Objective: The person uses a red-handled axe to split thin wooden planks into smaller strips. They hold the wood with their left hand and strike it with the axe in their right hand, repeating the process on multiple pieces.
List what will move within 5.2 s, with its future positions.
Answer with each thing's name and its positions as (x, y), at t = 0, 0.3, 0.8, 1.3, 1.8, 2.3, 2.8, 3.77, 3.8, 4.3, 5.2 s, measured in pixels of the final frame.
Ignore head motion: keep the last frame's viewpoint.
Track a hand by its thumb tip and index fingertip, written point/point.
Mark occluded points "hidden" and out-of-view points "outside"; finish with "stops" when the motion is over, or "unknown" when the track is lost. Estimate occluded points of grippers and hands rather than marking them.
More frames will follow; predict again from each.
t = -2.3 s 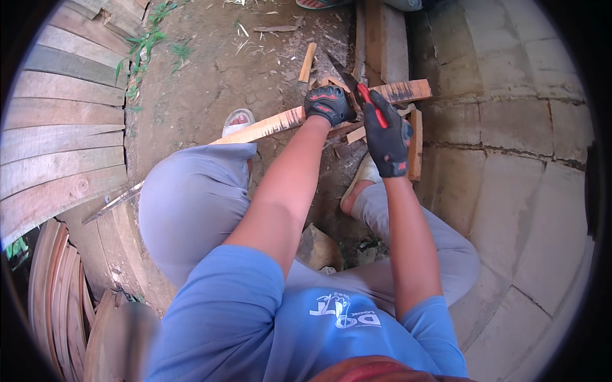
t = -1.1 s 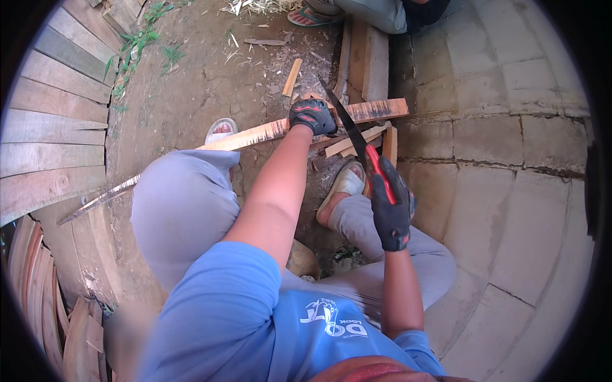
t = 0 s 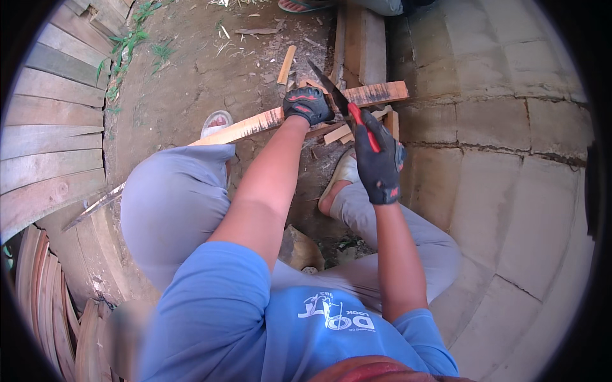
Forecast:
red-handled hand saw: (346, 107) (343, 100) (331, 89) (311, 58) (354, 122) (372, 166) (378, 145) (341, 98) (339, 97) (339, 97) (342, 110)
right hand: (360, 128)/(364, 118) (358, 114)/(360, 105) (341, 103)/(344, 96) (322, 67)/(325, 61) (372, 153)/(376, 137) (392, 206)/(398, 187) (401, 177)/(403, 161) (358, 112)/(360, 103) (358, 110)/(360, 101) (352, 114)/(355, 105) (350, 131)/(352, 116)

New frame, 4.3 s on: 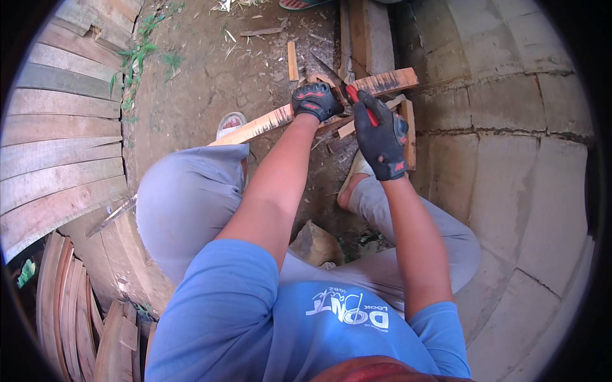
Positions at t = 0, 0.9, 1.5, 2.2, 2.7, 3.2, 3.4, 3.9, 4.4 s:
red-handled hand saw: (346, 89) (351, 102) (353, 102) (356, 96) (356, 93) (348, 82) (349, 82) (352, 95) (358, 112)
left hand: (341, 104)/(325, 94) (339, 101)/(322, 89) (329, 94)/(322, 84) (337, 103)/(326, 94) stops
right hand: (360, 106)/(363, 96) (360, 123)/(361, 108) (359, 121)/(358, 104) (358, 127)/(368, 103) (363, 114)/(371, 98) (363, 93)/(368, 80) (360, 90)/(367, 78) (367, 126)/(372, 107) (361, 141)/(366, 121)

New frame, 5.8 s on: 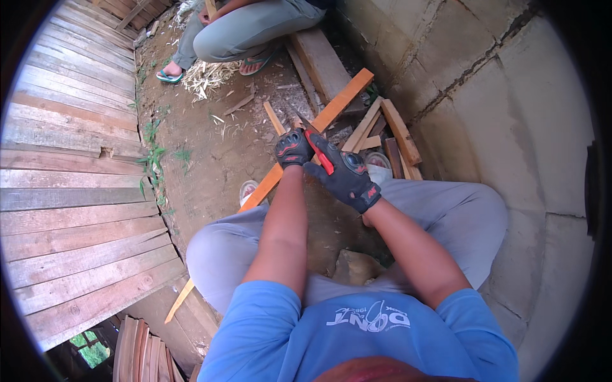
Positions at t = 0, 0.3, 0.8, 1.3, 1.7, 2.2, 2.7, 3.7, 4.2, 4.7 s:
red-handled hand saw: (308, 135) (328, 138) (336, 155) (365, 179) (347, 163) (340, 158) (338, 157) (355, 163) (340, 157) (320, 138)
right hand: (308, 163)/(311, 136) (339, 158)/(336, 137) (353, 184)/(346, 161) (394, 213)/(390, 187) (374, 188)/(370, 166) (368, 180)/(365, 158) (365, 177)/(363, 156) (384, 189)/(382, 168) (368, 178)/(367, 155) (342, 149)/(341, 133)

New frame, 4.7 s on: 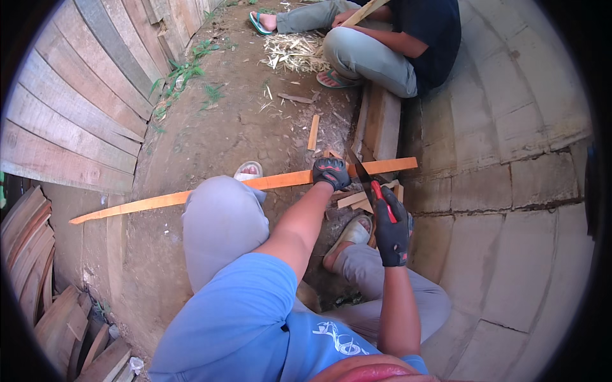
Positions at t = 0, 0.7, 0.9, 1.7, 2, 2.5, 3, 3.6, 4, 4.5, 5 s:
red-handled hand saw: (370, 183) (365, 168) (365, 168) (365, 175) (364, 176) (365, 188) (361, 168) (361, 150) (366, 182) stops
right hand: (381, 203)/(385, 192) (376, 177)/(378, 171) (375, 180)/(378, 172) (373, 197)/(375, 186) (373, 199)/(376, 186) (367, 211)/(372, 198) (366, 179)/(370, 171) (357, 152)/(367, 143) (364, 209)/(374, 192) stops

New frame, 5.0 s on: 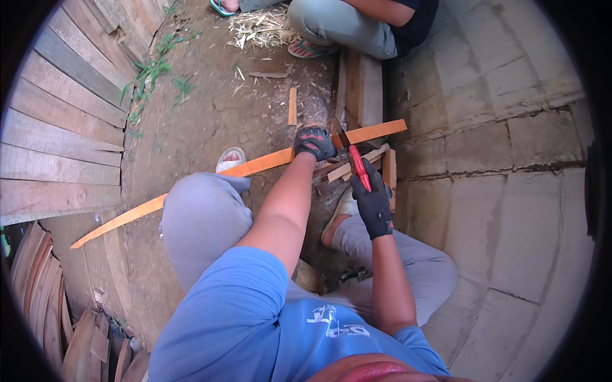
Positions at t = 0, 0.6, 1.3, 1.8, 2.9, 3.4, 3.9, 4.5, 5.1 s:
red-handled hand saw: (351, 150) (363, 185) (377, 189) (373, 179) (366, 158) (360, 151) (353, 144) (354, 142) (357, 160)
right hand: (354, 178)/(362, 162) (371, 224)/(381, 204) (393, 227)/(402, 203) (389, 208)/(395, 188) (383, 176)/(385, 163) (372, 166)/(374, 154) (364, 159)/(366, 149) (362, 153)/(364, 144) (366, 182)/(368, 168)

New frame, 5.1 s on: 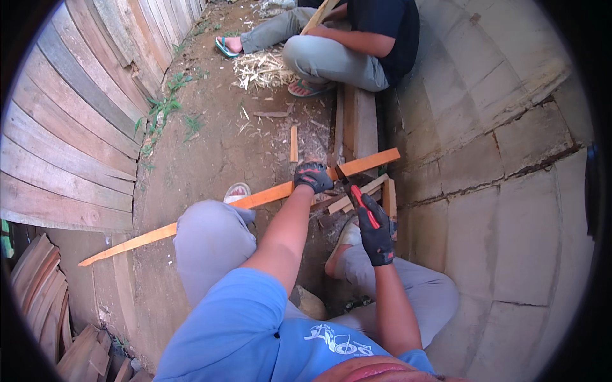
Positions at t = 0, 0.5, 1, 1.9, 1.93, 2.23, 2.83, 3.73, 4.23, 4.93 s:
red-handled hand saw: (351, 188) (351, 202) (350, 194) (346, 186) (346, 186) (342, 186) (355, 188) (359, 197) (374, 220) (364, 203)
right hand: (361, 209)/(362, 195) (353, 232)/(361, 217) (357, 221)/(364, 202) (342, 214)/(349, 189) (341, 214)/(348, 189) (335, 215)/(340, 193) (353, 207)/(363, 186) (371, 222)/(376, 206) (393, 250)/(399, 232) (381, 224)/(385, 207)

